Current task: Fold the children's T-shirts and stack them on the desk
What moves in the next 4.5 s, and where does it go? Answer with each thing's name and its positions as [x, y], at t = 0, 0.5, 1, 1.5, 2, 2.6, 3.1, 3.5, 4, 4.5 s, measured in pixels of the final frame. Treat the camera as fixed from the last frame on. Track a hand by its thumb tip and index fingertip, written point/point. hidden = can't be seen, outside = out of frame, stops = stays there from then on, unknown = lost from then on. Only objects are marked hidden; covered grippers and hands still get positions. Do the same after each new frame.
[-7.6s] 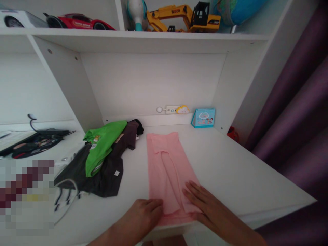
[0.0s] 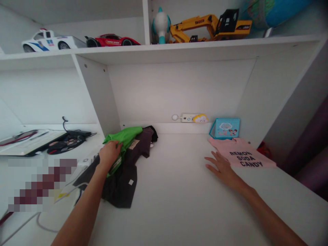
green T-shirt with beer mug print: [120, 142] [180, 172] [171, 170] [182, 143] [192, 125] [191, 155] [190, 199] [199, 201] [200, 140] [197, 156]
left hand: [121, 143]/[119, 143] [185, 205]/[189, 183] [185, 189]/[181, 172] [177, 122]/[175, 126] [160, 103]/[157, 104] [150, 109]/[148, 113] [189, 147]/[191, 144] [186, 133]/[193, 130] [155, 99]/[154, 103] [134, 60]/[125, 70]
right hand: [208, 165]/[205, 159] [200, 166]/[198, 159] [203, 171]/[200, 172] [208, 117]/[211, 116] [231, 84]/[227, 80] [232, 104]/[233, 105] [188, 131]/[186, 130] [186, 144]/[186, 134] [273, 84]/[265, 85] [327, 63]/[305, 53]

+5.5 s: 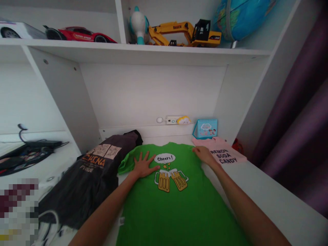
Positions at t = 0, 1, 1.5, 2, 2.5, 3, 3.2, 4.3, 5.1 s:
green T-shirt with beer mug print: [174, 191] [177, 190] [181, 192] [175, 194] [177, 195] [181, 193] [181, 190] [181, 194] [175, 185]
dark gray printed T-shirt: [90, 174] [90, 174] [90, 174] [90, 174] [90, 174] [91, 176] [89, 175] [83, 176] [83, 176]
left hand: [159, 168]/[156, 155] [172, 159]/[171, 150] [191, 158]/[190, 152] [192, 163]/[189, 153] [145, 164]/[146, 158] [135, 152]/[139, 151] [133, 153]/[134, 150] [136, 164]/[137, 156] [136, 234]/[141, 218]
right hand: [193, 150]/[194, 151] [215, 174]/[221, 179] [239, 214]/[238, 214] [197, 195]/[196, 176] [168, 173]/[167, 161] [173, 173]/[173, 162] [174, 173]/[174, 162] [170, 154]/[170, 148] [157, 140]/[157, 139]

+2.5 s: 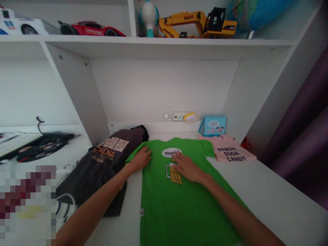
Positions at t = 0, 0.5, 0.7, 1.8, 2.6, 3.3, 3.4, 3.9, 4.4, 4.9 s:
green T-shirt with beer mug print: [182, 188] [187, 186] [186, 184] [186, 188] [181, 179] [182, 183] [182, 182] [181, 184] [181, 184] [191, 183]
left hand: [151, 158]/[152, 152] [142, 146]/[145, 146] [139, 147]/[140, 145] [143, 157]/[144, 149] [144, 220]/[148, 206] [135, 156]/[130, 152] [131, 155]/[128, 152] [134, 150]/[131, 148] [132, 144]/[132, 143] [167, 134]/[167, 134]
right hand: [174, 167]/[173, 156] [179, 168]/[179, 157] [179, 168]/[179, 157] [176, 149]/[176, 144] [163, 135]/[163, 135] [170, 207]/[169, 183] unknown

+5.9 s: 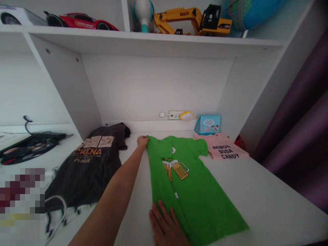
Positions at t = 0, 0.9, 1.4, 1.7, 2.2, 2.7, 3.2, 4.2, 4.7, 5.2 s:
green T-shirt with beer mug print: [183, 183] [178, 186] [177, 185] [176, 183] [172, 185] [172, 189] [168, 185] [166, 188] [170, 193] [171, 204]
left hand: [149, 140]/[148, 139] [166, 152]/[166, 146] [171, 155]/[171, 146] [162, 141]/[166, 142] [161, 141]/[163, 143] [159, 142]/[161, 142] [169, 148]/[168, 141] [172, 151]/[167, 144] outside/[171, 196] outside
right hand: [152, 231]/[147, 214] [206, 153]/[206, 155] [200, 147]/[200, 148] [192, 141]/[190, 139] [176, 173]/[174, 166] [218, 229]/[208, 224] [179, 165]/[176, 156] [187, 232]/[180, 200] outside/[204, 221] outside/[216, 232]

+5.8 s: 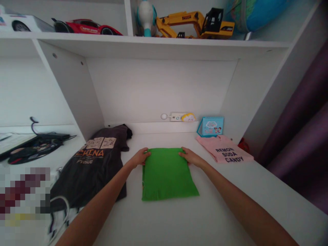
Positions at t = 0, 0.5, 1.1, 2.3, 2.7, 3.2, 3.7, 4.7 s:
green T-shirt with beer mug print: [168, 174] [167, 175] [173, 145] [175, 171] [166, 172] [167, 169] [166, 171] [175, 177]
left hand: [152, 154]/[151, 155] [148, 156]/[145, 157] [151, 137]/[150, 134] [150, 159]/[151, 157] [148, 150]/[147, 149] [150, 149]/[150, 147] [164, 168]/[161, 153] [159, 175]/[159, 166]
right hand: [179, 154]/[178, 154] [179, 155]/[181, 153] [197, 138]/[200, 136] [183, 151]/[183, 148] [182, 155]/[184, 151] [185, 151]/[184, 148] [167, 165]/[172, 153] [191, 173]/[190, 163]

